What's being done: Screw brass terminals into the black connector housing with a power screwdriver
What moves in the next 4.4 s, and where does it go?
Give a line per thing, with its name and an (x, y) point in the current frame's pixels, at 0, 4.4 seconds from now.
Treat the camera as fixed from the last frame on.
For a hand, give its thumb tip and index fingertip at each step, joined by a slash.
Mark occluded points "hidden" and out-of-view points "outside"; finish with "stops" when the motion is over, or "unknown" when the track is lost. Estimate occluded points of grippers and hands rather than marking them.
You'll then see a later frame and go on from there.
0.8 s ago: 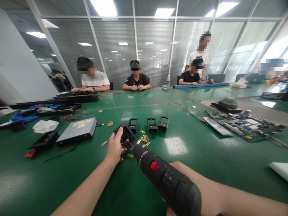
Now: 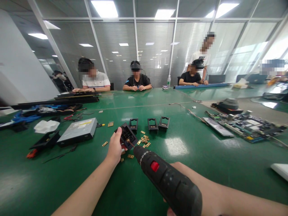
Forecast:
black power screwdriver: (165, 179) (161, 189)
right hand: outside/(171, 201) outside/(163, 207)

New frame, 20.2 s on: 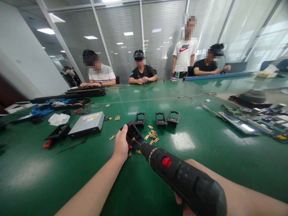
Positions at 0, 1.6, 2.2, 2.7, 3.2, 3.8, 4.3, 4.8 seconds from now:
black power screwdriver: (181, 178) (181, 178) (179, 176) (180, 177) (180, 177) (180, 177) (177, 174) (175, 163)
left hand: (126, 126)/(131, 130) (126, 126)/(131, 129) (126, 126)/(130, 131) (126, 126)/(130, 131) (126, 126)/(130, 130) (126, 126)/(129, 131) (127, 126)/(130, 131) (133, 128)/(133, 131)
right hand: outside/(181, 200) outside/(179, 189) outside/(181, 199) outside/(179, 195) outside/(179, 196) outside/(181, 198) outside/(168, 172) (179, 192)/(168, 166)

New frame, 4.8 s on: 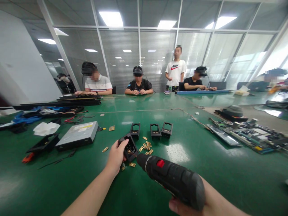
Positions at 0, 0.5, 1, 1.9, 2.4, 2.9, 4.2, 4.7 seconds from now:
black power screwdriver: (170, 176) (170, 174) (172, 173) (174, 170) (173, 172) (172, 170) (174, 173) (178, 178)
left hand: (129, 139)/(128, 143) (130, 145)/(128, 143) (131, 146)/(128, 143) (131, 141)/(131, 141) (125, 136)/(130, 142) (125, 136)/(130, 142) unknown
right hand: (174, 207)/(163, 178) (155, 176)/(157, 183) (157, 173)/(158, 178) (174, 202)/(172, 185) (181, 199)/(174, 185) (180, 200)/(175, 190) (179, 202)/(175, 187) (182, 207)/(172, 190)

